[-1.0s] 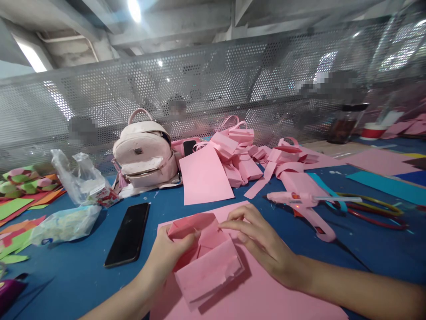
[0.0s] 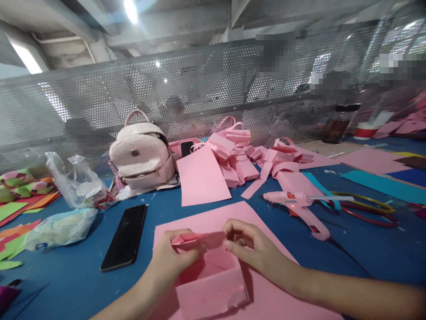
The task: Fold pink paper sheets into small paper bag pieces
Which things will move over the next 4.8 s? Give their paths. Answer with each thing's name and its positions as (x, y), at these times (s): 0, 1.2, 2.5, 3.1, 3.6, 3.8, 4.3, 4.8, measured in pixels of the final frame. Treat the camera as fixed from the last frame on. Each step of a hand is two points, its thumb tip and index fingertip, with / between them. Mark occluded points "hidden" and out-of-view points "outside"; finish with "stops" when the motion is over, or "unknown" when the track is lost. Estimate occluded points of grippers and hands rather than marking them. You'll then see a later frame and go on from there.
small pink paper bag: (210, 274) (209, 274) (203, 262) (205, 241) (204, 239) (206, 243) stops
left hand: (208, 246)/(200, 254) (207, 246)/(200, 256) (194, 235)/(200, 228) stops
right hand: (221, 243)/(230, 244) (220, 240)/(231, 246) (231, 220)/(228, 233) (233, 235)/(218, 239) (232, 232)/(221, 237) (232, 230)/(224, 237) (221, 233)/(217, 242) (226, 234)/(219, 244)

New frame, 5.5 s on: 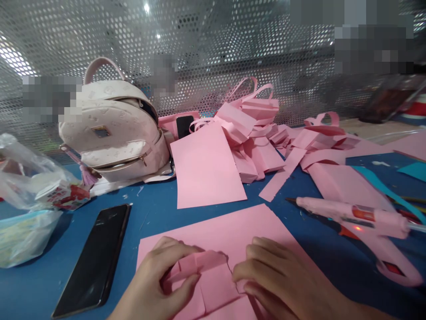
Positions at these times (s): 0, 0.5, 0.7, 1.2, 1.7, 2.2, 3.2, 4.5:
small pink paper bag: (214, 288) (215, 290) (215, 290) (215, 291) (215, 290) (214, 290) (213, 291) (214, 303)
left hand: (191, 272)/(207, 257) (191, 273)/(207, 257) (192, 272)/(206, 256) (192, 271)/(206, 255) (191, 272)/(207, 258) (190, 272)/(207, 257) (189, 272)/(207, 258) (184, 272)/(200, 270)
right hand: (246, 273)/(238, 284) (246, 282)/(250, 292) (245, 263)/(249, 281) (253, 261)/(250, 277) (256, 278)/(241, 290) (251, 277)/(233, 285) (249, 278)/(231, 283) (247, 285)/(257, 299)

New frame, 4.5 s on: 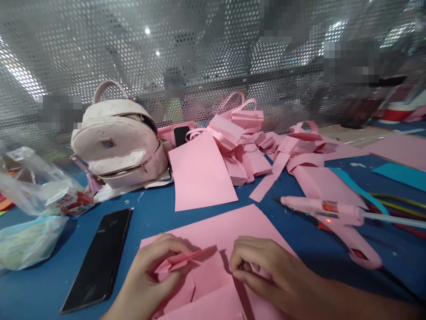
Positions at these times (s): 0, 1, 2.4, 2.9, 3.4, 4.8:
small pink paper bag: (205, 286) (191, 314) (171, 253) (165, 252) (167, 246) (167, 247)
left hand: (180, 262)/(193, 259) outside (206, 297)/(210, 248) (187, 286)/(203, 265) (185, 273)/(210, 258) (177, 283)/(199, 259)
right hand: (233, 270)/(241, 281) (236, 283)/(230, 277) (236, 253)/(226, 260) (236, 252)/(230, 268) stops

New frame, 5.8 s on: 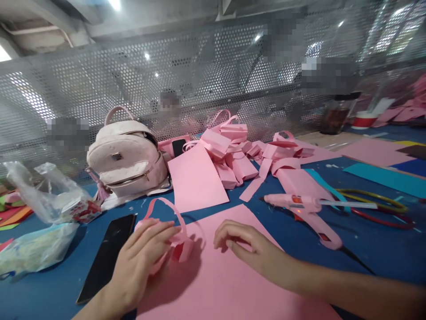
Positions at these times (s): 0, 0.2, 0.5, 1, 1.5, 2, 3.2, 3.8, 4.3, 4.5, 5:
small pink paper bag: (164, 238) (164, 244) (170, 260) (171, 264) (189, 269) (193, 271) (210, 280) stops
left hand: (163, 247)/(172, 248) (150, 232)/(149, 221) (152, 233)/(160, 198) (144, 303)/(167, 217) (168, 301)/(178, 219) (172, 308)/(181, 221) (168, 229)/(179, 213) (188, 247)/(188, 231) (205, 314)/(198, 253) outside/(202, 254) outside/(206, 269)
right hand: (224, 240)/(219, 251) (225, 241)/(220, 251) (226, 241)/(220, 249) (226, 246)/(214, 245) (218, 259)/(217, 262) (218, 267)/(221, 278) outside/(211, 266) outside/(214, 267) outside/(211, 273) outside/(210, 253) outside/(207, 268)

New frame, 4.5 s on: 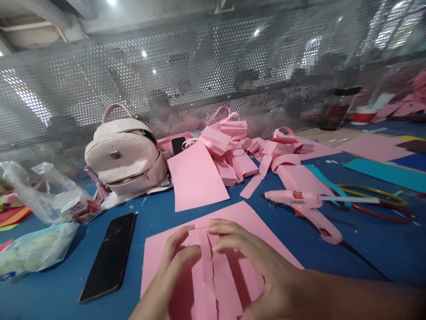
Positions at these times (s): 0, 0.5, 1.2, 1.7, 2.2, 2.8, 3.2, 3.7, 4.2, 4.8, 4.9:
small pink paper bag: (214, 276) (214, 275) (212, 268) (210, 266) (212, 268) (212, 268) (215, 273) (207, 262) (214, 277) (206, 276) (206, 277)
left hand: outside/(204, 252) outside/(208, 267) outside/(199, 253) outside/(191, 247) outside/(199, 254) outside/(207, 267) outside/(208, 257) (189, 302)/(192, 242) outside/(208, 265) (180, 287)/(197, 248) (184, 297)/(199, 250)
right hand: outside/(211, 251) outside/(209, 265) outside/(208, 230) outside/(206, 230) outside/(209, 263) outside/(213, 256) outside/(205, 243) (229, 282)/(213, 248) (228, 288)/(217, 278) (229, 290)/(206, 272) (229, 291)/(208, 275)

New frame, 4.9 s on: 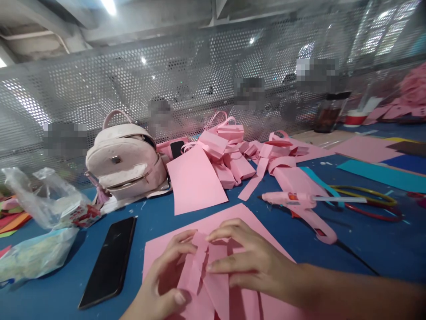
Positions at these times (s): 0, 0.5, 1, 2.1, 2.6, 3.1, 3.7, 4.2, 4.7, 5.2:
left hand: (183, 296)/(198, 252) (186, 303)/(198, 255) (186, 309)/(199, 268) (185, 309)/(203, 250) (187, 312)/(201, 251) (187, 314)/(202, 264) (182, 319)/(203, 264) outside/(204, 271) outside/(208, 275) (185, 309)/(203, 265)
right hand: (227, 290)/(207, 276) (232, 297)/(210, 266) (232, 301)/(219, 268) (231, 308)/(214, 280) (228, 305)/(202, 260) (226, 300)/(209, 260) (227, 308)/(207, 263) (224, 307)/(210, 268) (229, 312)/(212, 269) (234, 281)/(226, 283)

